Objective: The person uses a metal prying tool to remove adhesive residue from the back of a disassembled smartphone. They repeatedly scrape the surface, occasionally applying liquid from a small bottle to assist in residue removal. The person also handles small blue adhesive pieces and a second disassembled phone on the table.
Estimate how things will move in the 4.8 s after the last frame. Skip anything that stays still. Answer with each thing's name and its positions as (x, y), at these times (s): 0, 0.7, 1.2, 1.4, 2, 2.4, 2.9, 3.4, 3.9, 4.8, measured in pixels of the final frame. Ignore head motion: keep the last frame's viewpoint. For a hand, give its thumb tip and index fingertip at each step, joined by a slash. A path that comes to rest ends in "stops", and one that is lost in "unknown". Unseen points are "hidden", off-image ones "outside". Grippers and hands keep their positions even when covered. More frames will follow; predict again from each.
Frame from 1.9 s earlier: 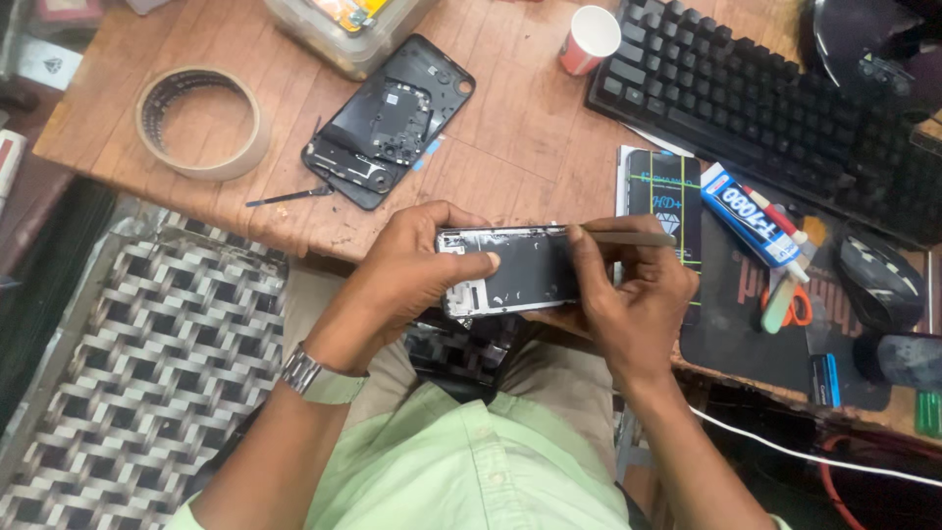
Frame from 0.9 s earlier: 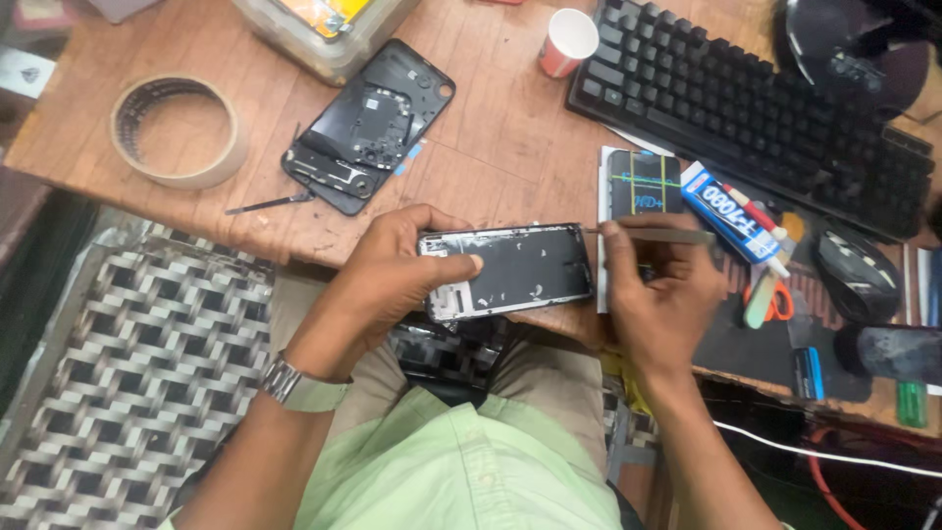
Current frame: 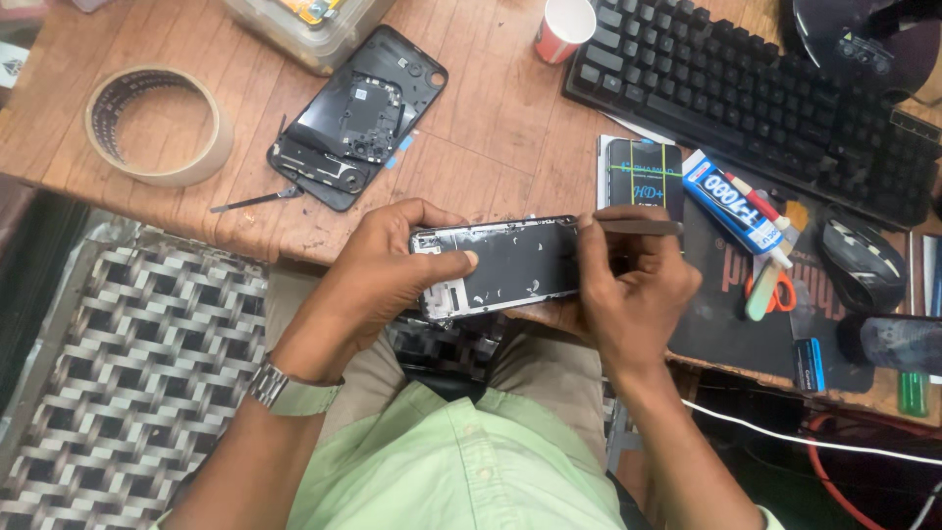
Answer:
phone chassis with black and silver face: (497, 266) (502, 269) (496, 269) (492, 268) (485, 270) (481, 271) (476, 272) (469, 279) (460, 281) (492, 251)
curved metal tweezers: (626, 225) (631, 221) (616, 218) (563, 220) (555, 226) (530, 224) (521, 223) (511, 220) (496, 219) (579, 226)
left hand: (471, 259)/(466, 237) (473, 262)/(466, 238) (470, 261)/(463, 239) (467, 260)/(463, 236) (467, 260)/(461, 235) (468, 260)/(463, 235) (466, 260)/(464, 233) (465, 264)/(460, 237) (463, 262)/(459, 232) (473, 245)/(461, 214)
right hand: (587, 219)/(599, 219) (596, 214)/(606, 213) (570, 214)/(579, 209) (529, 227)/(538, 223) (513, 224)/(524, 221) (492, 228)/(505, 222) (487, 227)/(497, 219) (465, 225)/(475, 220) (453, 226)/(464, 219) (533, 227)/(553, 215)

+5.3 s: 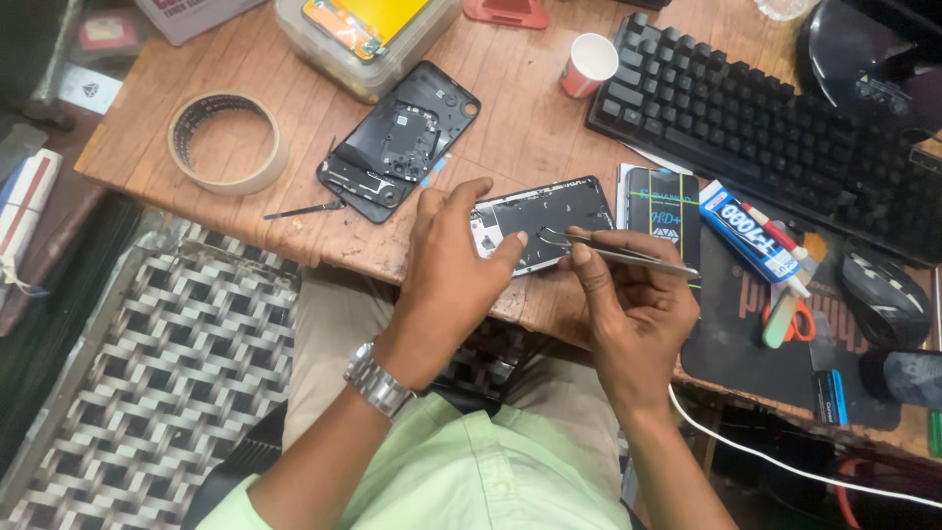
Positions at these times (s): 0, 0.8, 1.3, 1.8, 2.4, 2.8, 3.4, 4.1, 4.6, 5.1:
phone chassis with black and silver face: (543, 224) (523, 229) stops
curved metal tweezers: (621, 255) (512, 244) (385, 203) (388, 206) (434, 233) (455, 239) (432, 244) (427, 243) (440, 252) (436, 247)
thin flat metal prying blade: (305, 211) (305, 211) (313, 203) (325, 201) (345, 236) (343, 235) (360, 249) (345, 254) (329, 254) (352, 257)
left hand: (519, 238)/(483, 179) (370, 242)/(367, 206) (304, 224)/(301, 196) (324, 208)/(320, 192) (345, 248)/(343, 237) (335, 247)/(331, 233) (362, 272)/(351, 229) (353, 264)/(321, 205) (345, 248)/(296, 191) (353, 269)/(333, 202)
right hand: (579, 254)/(598, 239) (477, 246)/(485, 233) (361, 200)/(375, 201) (363, 207)/(375, 206) (399, 233)/(413, 228) (419, 239)/(430, 234) (403, 245)/(410, 243) (398, 247)/(408, 238) (413, 258)/(419, 245) (406, 251)/(412, 245)

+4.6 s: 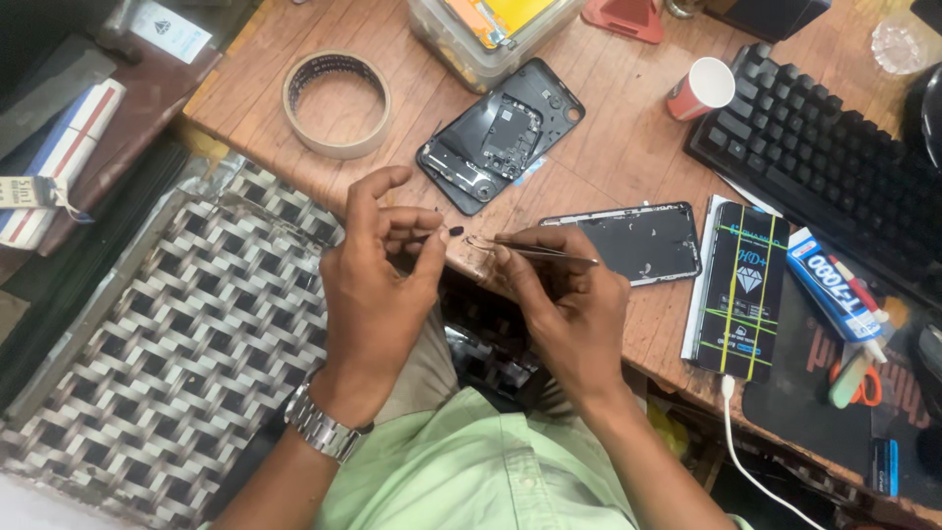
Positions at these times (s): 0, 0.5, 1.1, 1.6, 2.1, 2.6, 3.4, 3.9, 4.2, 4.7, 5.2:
phone chassis with black and silver face: (623, 244) (623, 244) (623, 244) (623, 244) (623, 244) (623, 244) (623, 244) (623, 244) (623, 244) (642, 240) (657, 249)
curved metal tweezers: (533, 252) (530, 246) (533, 245) (550, 247) (535, 249) (537, 247) (578, 252) (710, 275) (710, 253) (776, 281) (803, 301)
thin flat metal prying blade: (427, 237) (451, 243) hidden hidden (428, 235) (432, 233) (439, 230) (382, 182) (372, 178) stops
left hand: (441, 233)/(407, 170) (444, 255)/(449, 187) (434, 279)/(481, 195) (442, 259)/(449, 165) (441, 238)/(380, 167) (466, 264)/(474, 205) (442, 239)/(408, 165) (394, 186)/(388, 156) (491, 244)/(480, 198) (616, 286)/(596, 195) (637, 247)/(622, 210)
right hand: (506, 254)/(512, 241) (500, 246)/(504, 240) (502, 245)/(508, 238) (521, 248)/(529, 237) (507, 253)/(514, 240) (508, 251)/(512, 241) (547, 253)/(554, 242) (667, 268)/(685, 258) (670, 247)/(688, 240) (734, 269)/(755, 262) (763, 284)/(780, 279)

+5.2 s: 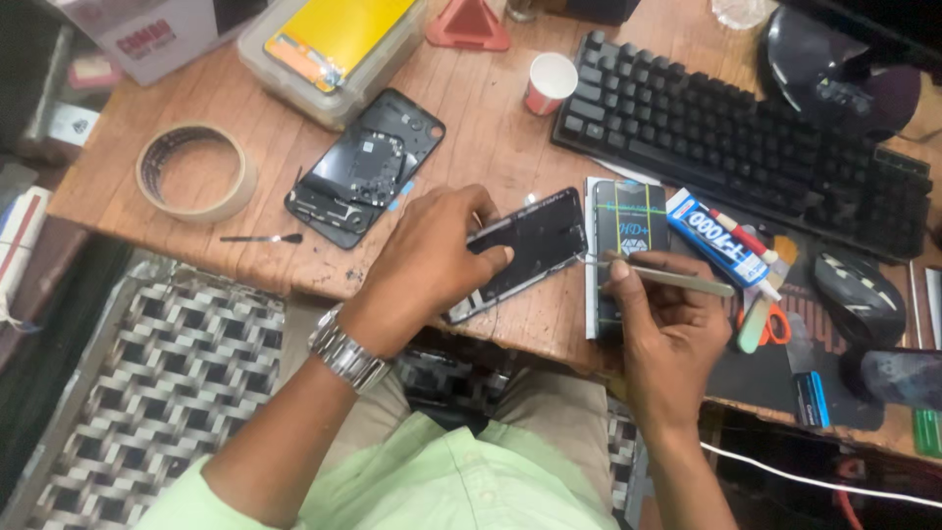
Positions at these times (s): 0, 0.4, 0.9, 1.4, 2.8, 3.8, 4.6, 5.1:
phone chassis with black and silver face: (515, 253) (526, 218) (500, 250) (519, 259) (502, 289) (469, 291) (464, 289) (466, 266)
curved metal tweezers: (659, 275) (715, 290) (824, 320) (894, 338) hidden hidden hidden hidden
small dark bottle of liquid: (895, 378) (895, 378) (895, 378) (895, 378) (719, 247) (678, 258) (664, 241) (809, 254)
left hand: (506, 254)/(486, 221) (510, 231)/(493, 214) (509, 273)/(478, 227) (487, 258)/(479, 233) (472, 290)/(484, 279) (454, 295)/(464, 285) (446, 293)/(458, 287) (447, 273)/(455, 255)
right hand: (620, 266)/(638, 258) (676, 277)/(690, 268) (860, 310)/(815, 296) (834, 319)/(854, 311) (713, 268)/(724, 210) (680, 267)/(655, 226) (663, 266)/(644, 219) (732, 287)/(795, 240)

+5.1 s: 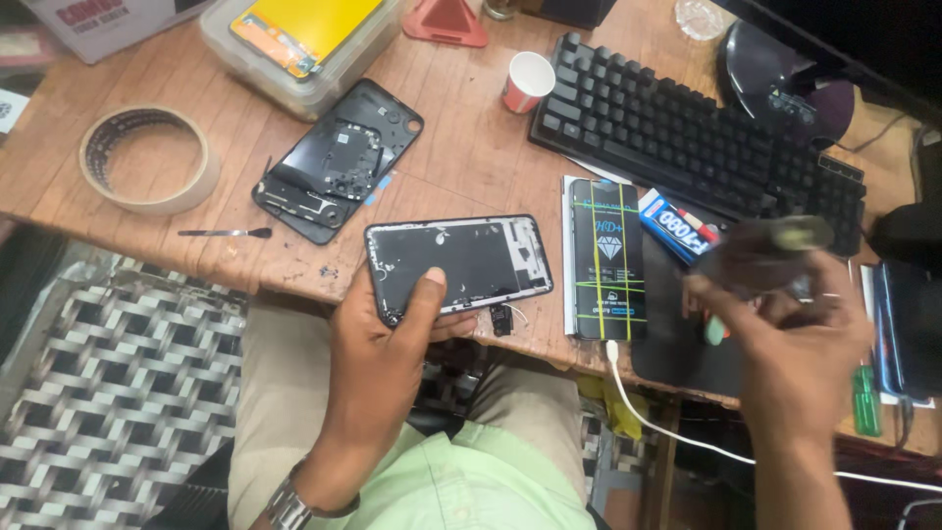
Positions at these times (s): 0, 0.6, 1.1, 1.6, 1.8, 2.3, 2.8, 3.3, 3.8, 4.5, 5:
phone chassis with black and silver face: (458, 265) (444, 280) (478, 302) (480, 325) (481, 327) (482, 336) (485, 338) (487, 340) (478, 342) stops
curved metal tweezers: hidden outside (929, 400) (828, 383) (787, 376) (581, 287) (556, 270) (547, 263) (507, 250) stops
small dark bottle of liquid: (765, 258) outside (890, 359) (842, 366) stops
left hand: (434, 272)/(440, 255) (439, 300)/(400, 254) (455, 310)/(440, 288) (467, 319)/(455, 312) (469, 318)/(452, 319) (472, 324)/(446, 337) (471, 325)/(446, 339) (474, 328)/(445, 342) (467, 331)/(446, 340) (465, 329)/(450, 333) (466, 332)/(441, 344)
right hand: (701, 288)/(757, 244) (903, 348)/outside (839, 354)/(892, 363) (938, 400)/(921, 392) (857, 372)/(779, 335) (543, 284)/(548, 272) (525, 261)/(533, 261) (517, 256)/(524, 256) (479, 251)/(487, 242) (464, 261)/(466, 251) (472, 249)/(482, 242)

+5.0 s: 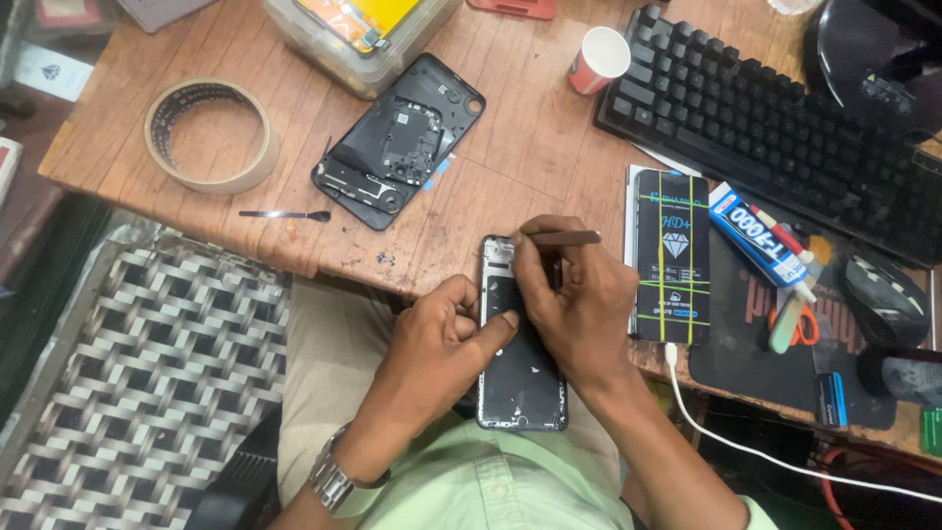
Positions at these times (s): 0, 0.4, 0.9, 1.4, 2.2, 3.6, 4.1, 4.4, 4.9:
phone chassis with black and silver face: (523, 334) (523, 330) (516, 332) (515, 334) (514, 332) (517, 331) (514, 283) (521, 273) (525, 265)
curved metal tweezers: (553, 238) (621, 245) (543, 237) (548, 247) (551, 226) (659, 274) (667, 277) (658, 266) (628, 230)
left hand: (509, 323)/(482, 333) (510, 320)/(484, 330) (507, 321)/(485, 324) (505, 321)/(480, 326) (504, 320)/(486, 323) (509, 320)/(482, 327) (507, 277)/(486, 282) (512, 259)/(491, 254) (507, 263)/(488, 232)
right hand: (522, 236)/(532, 230) (581, 241)/(592, 236) (512, 236)/(522, 226) (515, 252)/(512, 245) (517, 232)/(519, 225) (615, 270)/(621, 257) (625, 280)/(637, 258) (622, 266)/(628, 245) (587, 232)/(593, 211)

